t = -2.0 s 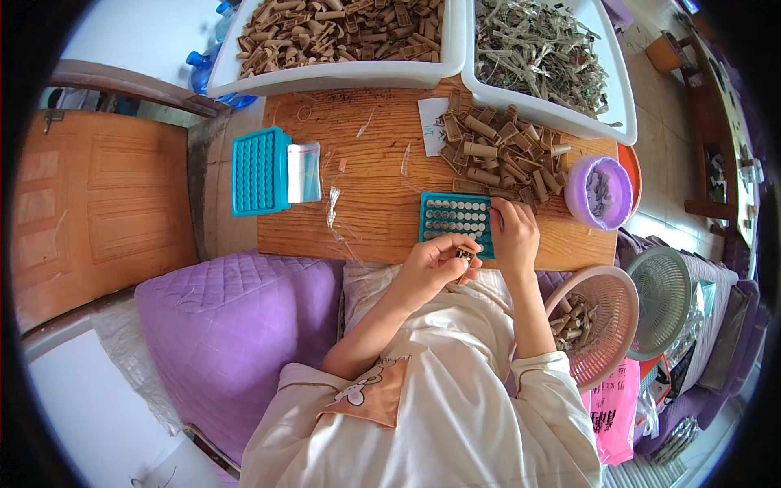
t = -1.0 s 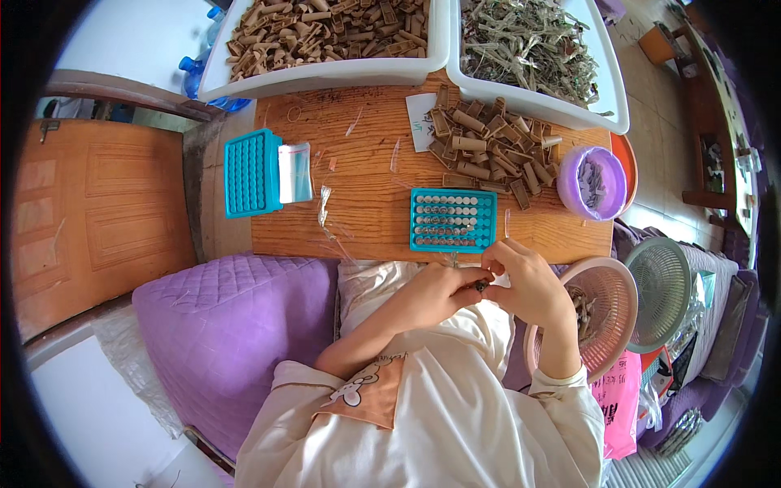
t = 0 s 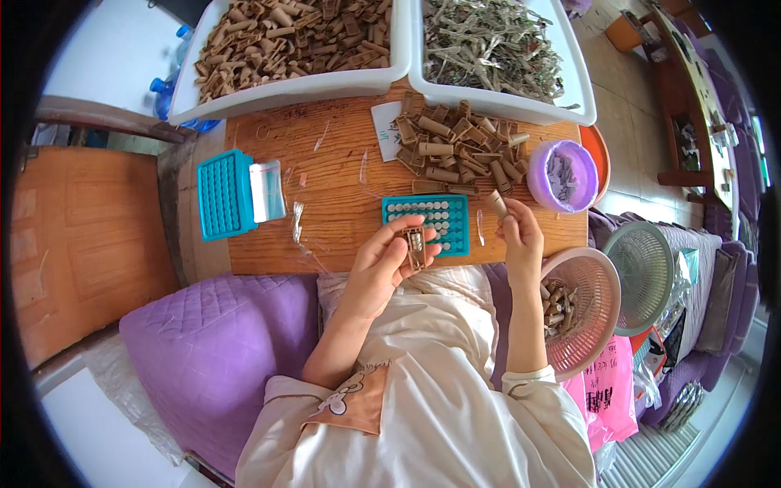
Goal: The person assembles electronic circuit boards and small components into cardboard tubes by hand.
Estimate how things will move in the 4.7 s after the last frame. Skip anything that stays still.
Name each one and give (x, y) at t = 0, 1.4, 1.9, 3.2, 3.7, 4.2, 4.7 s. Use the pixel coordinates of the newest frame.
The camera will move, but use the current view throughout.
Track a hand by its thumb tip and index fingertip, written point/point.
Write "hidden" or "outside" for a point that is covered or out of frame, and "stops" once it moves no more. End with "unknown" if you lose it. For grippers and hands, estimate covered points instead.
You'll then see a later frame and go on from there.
brown half-tube shell: (416, 249) (431, 261) (426, 254) (418, 244) (434, 248) (440, 262) (439, 265)
brown half-tube cover: (498, 205) (425, 253) (424, 247) (425, 241) (438, 247) (444, 263) (443, 267)
small clear plastic tab: hidden hidden hidden hidden (472, 229) (454, 244) hidden
left hand: (405, 240)/(417, 219) (434, 268)/(432, 234) (423, 268)/(445, 243) (399, 235)/(425, 221) (412, 228)/(448, 229) (423, 241)/(452, 240) (424, 245)/(452, 242)
right hand: (508, 219)/(504, 206) (427, 268)/(440, 256) (424, 280)/(426, 269) (567, 173)/(565, 164) (486, 227)/(487, 219) (473, 243)/(472, 238) (460, 247)/(463, 242)

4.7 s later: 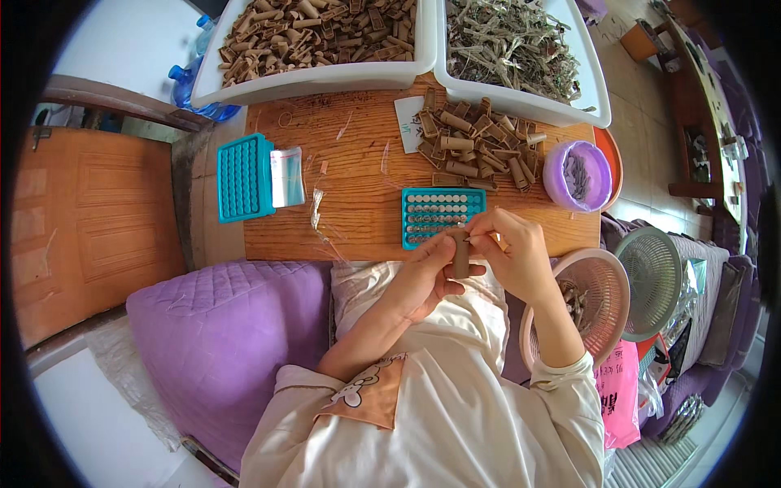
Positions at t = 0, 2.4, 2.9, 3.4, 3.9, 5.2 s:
brown half-tube shell: hidden hidden hidden hidden (415, 204) (417, 273)
silver wire bundle with circuit board: hidden hidden hidden (476, 56) (460, 163) (483, 202)
left hand: (444, 234)/(471, 233) outside (385, 44)/(380, 39) (399, 78)/(404, 71) (444, 181)/(444, 162) (458, 274)/(457, 248)
right hand: (479, 237)/(482, 233) (649, 18)/(638, 5) (478, 66)/(467, 50) (481, 41)/(482, 44) (495, 132)/(488, 144) (470, 268)/(478, 264)

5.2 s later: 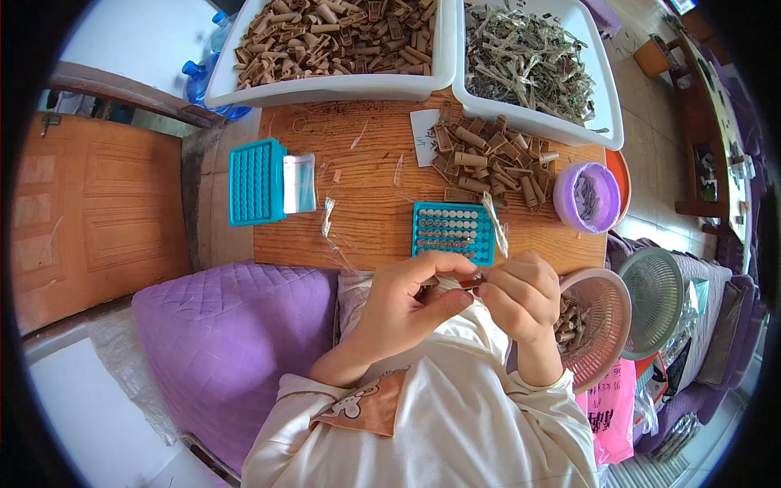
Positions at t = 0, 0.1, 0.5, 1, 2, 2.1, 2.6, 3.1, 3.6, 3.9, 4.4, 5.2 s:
brown half-tube shell: (427, 290) (428, 294) hidden hidden hidden hidden (445, 232) (430, 249) (429, 261) (428, 270) (423, 273) (417, 268)
silver wire bundle with circuit board: (494, 222) (520, 201) (515, 218) (326, 170) (329, 181) stops
silver wire bundle with circuit board: hidden hidden hidden hidden (648, 10) (653, 20) (531, 157) (462, 197) (465, 224) (462, 256) (457, 279) (446, 325)
left hand: (467, 294)/(468, 268) (464, 302)/(468, 279) (426, 272)/(420, 261) (293, 203)/(285, 201) (322, 209)/(320, 196) (345, 211)/(346, 198) (474, 218)/(480, 194) (458, 244)/(460, 231) (476, 280)/(475, 269) (456, 270)/(452, 260) (458, 276)/(448, 260) (434, 285)/(427, 244)
right hand: (479, 288)/(487, 286) (480, 295)/(488, 295) (489, 267)/(499, 267) (558, 98)/(558, 88) (664, 25)/(649, 3) (673, 35)/(658, 8) (558, 146)/(537, 105) (491, 200)/(496, 188) (491, 227)/(499, 226) (482, 272)/(490, 263) (465, 282)/(461, 262) (441, 278)/(454, 262)

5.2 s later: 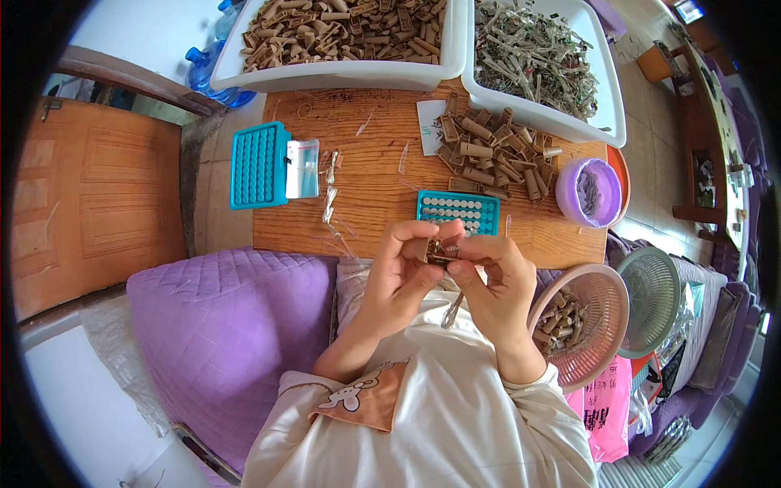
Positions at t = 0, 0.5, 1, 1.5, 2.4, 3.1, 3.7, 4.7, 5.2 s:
brown half-tube shell: (426, 251) (439, 257) (413, 242) (405, 238) (417, 236) (447, 247) (433, 240) (443, 250) (448, 255)
silver wire bundle with circuit board: (453, 310) (460, 323) (433, 312) (405, 237) (417, 237) hidden hidden hidden hidden
left hand: (443, 268)/(436, 227) (447, 280)/(434, 235) (421, 264)/(419, 217) (399, 246)/(401, 205) (406, 241)/(403, 204) (451, 262)/(447, 226) (432, 239)/(431, 211) unknown
right hand: (449, 263)/(463, 246) (456, 264)/(467, 262) (447, 282)/(435, 260) (425, 288)/(430, 278) (442, 261)/(458, 257) (451, 259)/(466, 209) (490, 216)/(496, 196) (488, 233)/(492, 219) (482, 247)/(494, 234)

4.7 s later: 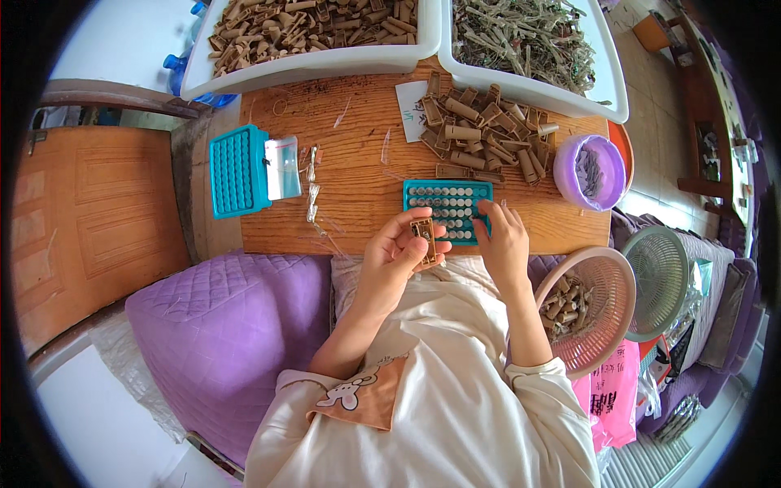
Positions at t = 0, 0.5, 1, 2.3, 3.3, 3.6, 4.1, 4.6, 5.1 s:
brown half-tube shell: (429, 247) (435, 252) (437, 253) (449, 261) (419, 251) (424, 250) (437, 256) (459, 258) (463, 259)
silver button cell battery: hidden hidden hidden hidden hidden hidden (467, 247) (467, 262) (468, 263)
right hand: (481, 220)/(485, 205) (472, 241)/(484, 228) (477, 240)/(485, 223) (450, 271)/(462, 262) (469, 241)/(473, 229) (463, 242)/(466, 237) (471, 248)/(475, 241) (471, 259)/(476, 258) (470, 261)/(478, 258)

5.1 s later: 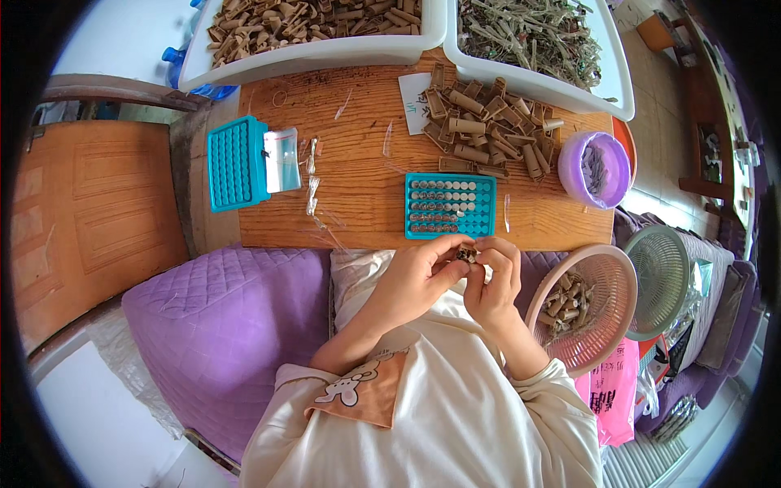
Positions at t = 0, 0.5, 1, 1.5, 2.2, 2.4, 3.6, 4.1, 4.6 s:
brown half-tube shell: (466, 255) (461, 255) (468, 290) (432, 252) (425, 242) (427, 244) (395, 219) (398, 230) (411, 255)
silver wire bundle with circuit board: hidden hidden hidden (446, 285) (441, 268) (442, 269) hidden hidden hidden
brown half-tube cover: hidden hidden hidden hidden (523, 150) (530, 149) (465, 212) (416, 232) (419, 262)
left hand: (461, 268)/(469, 245) (463, 267)/(468, 245) (472, 296)/(481, 280) (436, 239)/(454, 239) (428, 229)/(439, 228) (433, 230)/(442, 228) (385, 223)/(385, 191) (401, 247)/(396, 206) (420, 279)/(417, 231)
right hand: (473, 257)/(481, 254) (475, 263)/(481, 257) (479, 292)/(487, 279) (518, 178)/(523, 169) (509, 153)/(520, 147) (514, 148)/(527, 143) (474, 225)/(461, 194) (425, 250)/(437, 218) (415, 265)/(420, 242)

